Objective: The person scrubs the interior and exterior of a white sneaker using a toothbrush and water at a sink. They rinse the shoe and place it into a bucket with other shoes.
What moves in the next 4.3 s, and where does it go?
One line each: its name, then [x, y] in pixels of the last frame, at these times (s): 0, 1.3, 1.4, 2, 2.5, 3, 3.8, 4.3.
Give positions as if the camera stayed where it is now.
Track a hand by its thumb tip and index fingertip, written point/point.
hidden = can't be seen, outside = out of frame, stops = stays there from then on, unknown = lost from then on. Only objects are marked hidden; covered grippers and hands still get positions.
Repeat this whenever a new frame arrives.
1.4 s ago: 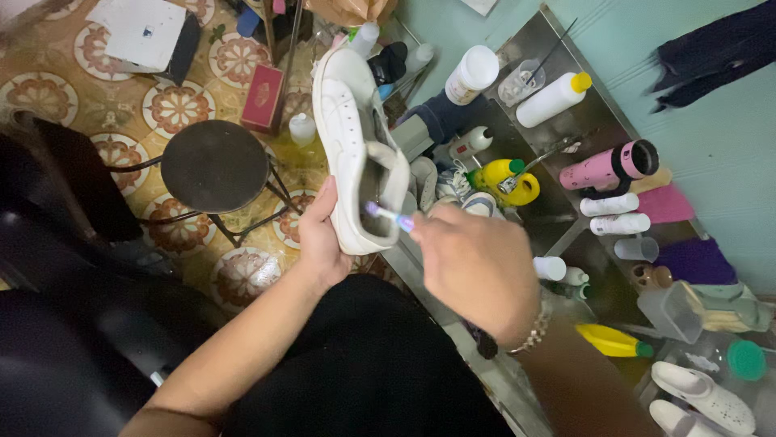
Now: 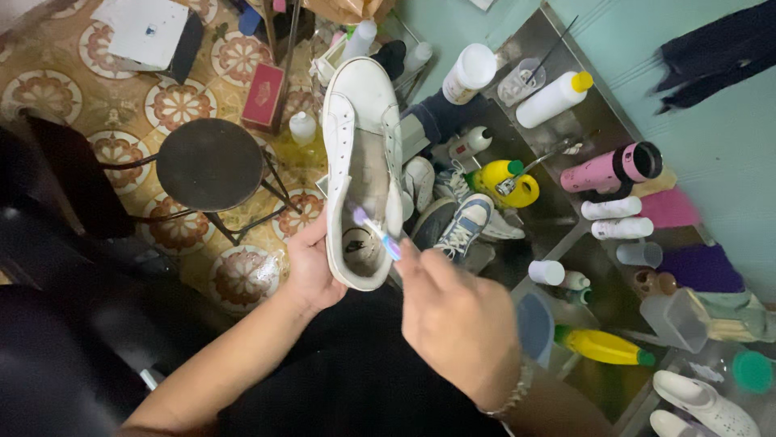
white laceless sneaker: [361, 170] [328, 163] [330, 169] [294, 185] [244, 217] [258, 255] [300, 274] [316, 281]
purple and blue toothbrush: [381, 234] [371, 222] [362, 207] [297, 214] [267, 282] [273, 337] [301, 330] [302, 292]
left hand: [328, 206]/[361, 198] [309, 210]/[335, 198] [310, 214]/[338, 201] [286, 235]/[318, 220] [241, 262]/[268, 239] [262, 302]/[289, 273] [285, 312]/[316, 292] [293, 316]/[331, 299]
right hand: [407, 274]/[399, 241] [397, 259]/[393, 239] [387, 255]/[384, 226] [319, 267]/[317, 221] [299, 305]/[294, 286] [302, 348]/[288, 334] [334, 307]/[328, 309] [335, 282]/[332, 280]

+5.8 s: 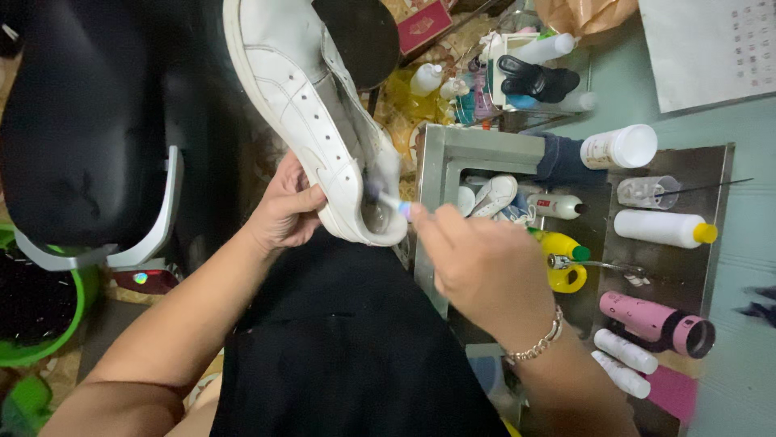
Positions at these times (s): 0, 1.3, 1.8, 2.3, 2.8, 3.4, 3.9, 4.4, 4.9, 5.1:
white laceless sneaker: [318, 121] [292, 165] [317, 204] [338, 224] [314, 206] [323, 189] [340, 184] [346, 201] [352, 215] [354, 213]
purple and blue toothbrush: [398, 205] [426, 190] [452, 178] [437, 209] [490, 186] [500, 184] [507, 187] [484, 196] [482, 207] [468, 215]
left hand: [326, 192]/[334, 138] [343, 187]/[339, 141] [376, 202]/[351, 151] [402, 212]/[357, 169] [344, 146]/[352, 132] [396, 194]/[388, 154] [396, 190]/[384, 147] [403, 188]/[390, 147] [407, 202]/[397, 156] [410, 208]/[403, 163]
right hand: [439, 245]/[417, 214] [465, 235]/[451, 200] [482, 211]/[464, 187] [460, 221]/[453, 217] [519, 222]/[511, 201] [529, 209]/[524, 195] [527, 210]/[529, 200] [505, 227]/[508, 222] [508, 255]/[499, 221] [488, 257]/[481, 225]

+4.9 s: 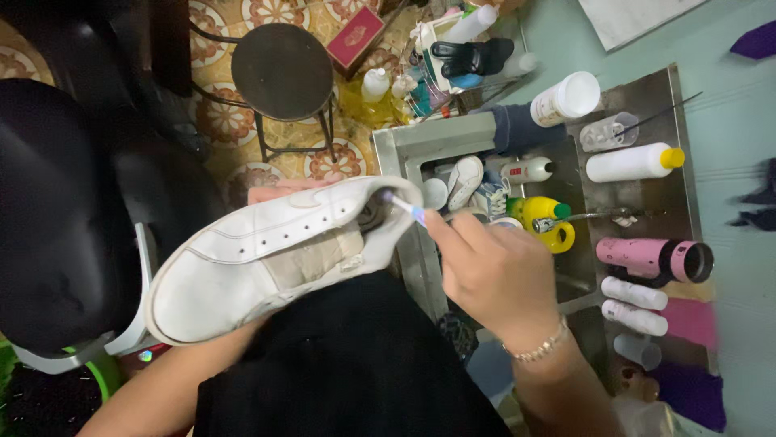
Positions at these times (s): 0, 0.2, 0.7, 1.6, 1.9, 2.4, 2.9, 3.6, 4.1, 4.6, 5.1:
white laceless sneaker: [281, 255] [282, 252] [272, 252] [281, 236] [291, 232] [293, 236] [305, 238] [313, 227] [307, 225] [284, 227] [298, 231]
purple and blue toothbrush: [410, 209] [403, 219] [402, 221] [436, 211] [416, 211] [412, 221] [383, 242] [406, 225] [433, 198] [460, 199] [423, 204]
left hand: [332, 227]/[310, 186] [337, 232]/[318, 190] [333, 222]/[305, 185] [341, 224]/[316, 180] [344, 224]/[325, 176] [366, 247]/[364, 194] [346, 264]/[332, 206] [340, 250]/[349, 218] [331, 249]/[344, 218] [315, 231]/[329, 196] [327, 206]/[343, 174]
right hand: [448, 248]/[428, 218] [432, 254]/[418, 225] [418, 238]/[420, 224] [460, 231]/[462, 211] [439, 239]/[431, 222] [438, 234]/[434, 225] [422, 257]/[413, 242] [439, 238]/[428, 230] [476, 219]/[460, 212] [500, 221]/[483, 205] [452, 242]/[440, 207]

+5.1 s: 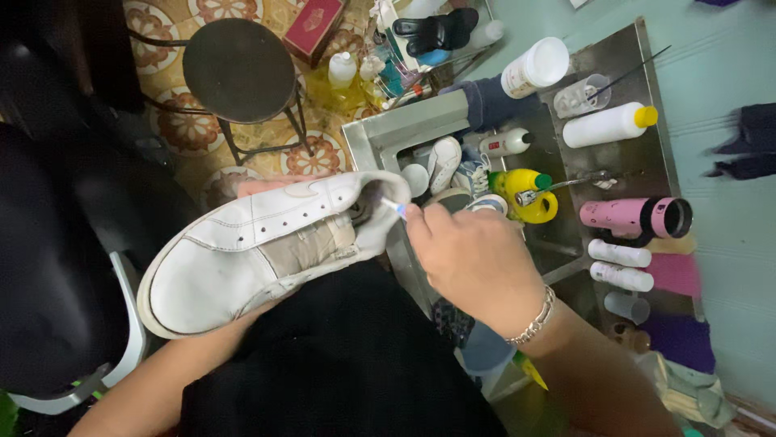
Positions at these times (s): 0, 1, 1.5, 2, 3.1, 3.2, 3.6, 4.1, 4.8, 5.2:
white laceless sneaker: [273, 250] [236, 236] [238, 235] [266, 258] [276, 260] [273, 255] [246, 225] [241, 187] [453, 257] [521, 386]
purple and blue toothbrush: [396, 208] [456, 208] [445, 203] [410, 205] [438, 218] [450, 211] [492, 209] [453, 240] [505, 344] [504, 436]
left hand: [298, 220]/[311, 183] [287, 250]/[305, 226] [285, 263]/[300, 241] [325, 226]/[321, 193] [347, 249]/[308, 208] [345, 249]/[310, 207] [323, 242]/[310, 195] [295, 239]/[300, 207] [412, 295]/[442, 279] [447, 289]/[469, 265]
right hand: [431, 242]/[413, 209] [477, 219]/[478, 204] [476, 217]/[470, 208] [449, 238]/[426, 210] [472, 236]/[461, 226] [487, 229]/[476, 218] [512, 218]/[515, 206] [469, 259]/[475, 248] [456, 361]/[464, 347] [484, 416]/[487, 414]

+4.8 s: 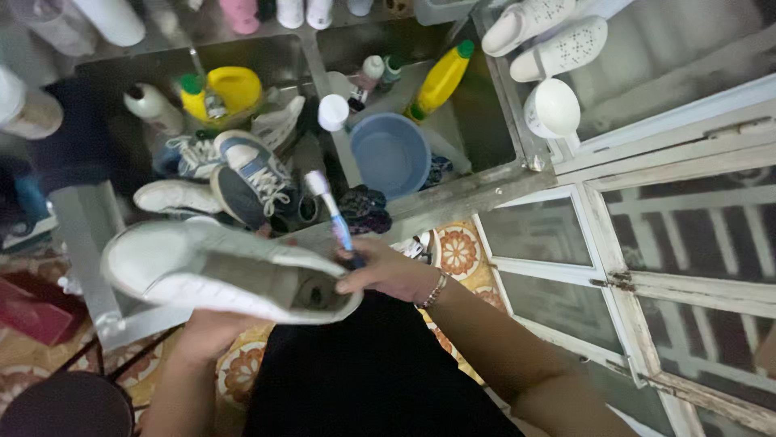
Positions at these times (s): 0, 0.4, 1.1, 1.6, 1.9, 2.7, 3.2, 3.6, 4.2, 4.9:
white laceless sneaker: [230, 274] [426, 144] [449, 141] [446, 133] stops
purple and blue toothbrush: [336, 218] [469, 172] [479, 149] [487, 132] [474, 159] [286, 120] [247, 91] [251, 106] [291, 144] [273, 149]
white laceless sneaker: [176, 197] [176, 197] [176, 197] [176, 197] [195, 201] [157, 232] [167, 221] [165, 220] [138, 236] [138, 262]
left hand: [277, 316]/[274, 266] [298, 245]/[278, 208] [307, 248]/[293, 226] [228, 183]/[210, 180] [174, 206]/[162, 193] [72, 282]/[89, 273] [95, 280]/[79, 275] [137, 273]/[131, 248] [64, 345]/outside [115, 280]/[147, 242]
right hand: [340, 287]/[337, 264] [446, 192]/[447, 187] [460, 148]/[462, 154] [457, 144]/[460, 144] [446, 172]/[449, 176] [269, 161]/[270, 153] [226, 167]/[232, 139] [217, 181]/[234, 155] [250, 186]/[244, 153] [261, 169]/[254, 155]

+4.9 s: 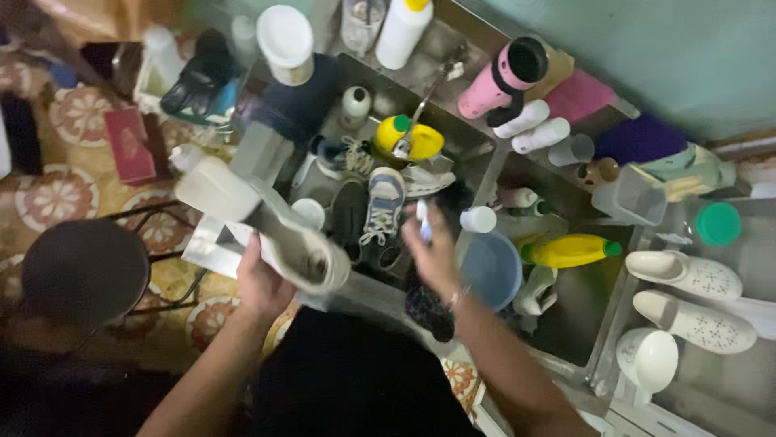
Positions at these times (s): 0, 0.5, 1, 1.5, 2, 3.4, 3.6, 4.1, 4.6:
purple and blue toothbrush: [424, 223] [437, 79] [419, 125] [418, 143] [425, 149] [465, 96] [466, 91] [460, 83] [388, 23]
white laceless sneaker: [273, 231] [347, 238] [364, 220] [372, 227] [356, 211] [338, 252] [330, 269] [302, 274] [240, 278]
flexible metal faucet spout: [421, 109] [421, 109] [416, 118] [424, 123] [435, 123] [448, 92] [454, 79] [438, 84] [438, 84]
left hand: [252, 236]/[288, 218] [340, 231]/[354, 234] [353, 212]/[369, 212] [357, 214]/[377, 218] [351, 207]/[333, 207] [330, 248]/[350, 248] [319, 268]/[340, 260] [265, 269]/[315, 264] [206, 274]/[237, 260]
right hand: [405, 230]/[406, 214] [436, 97]/[453, 65] [402, 144]/[414, 160] [385, 155]/[405, 168] [391, 160]/[410, 175] [434, 111]/[449, 101] [437, 96]/[454, 95] [439, 85]/[445, 107] [370, 21]/[373, 43]

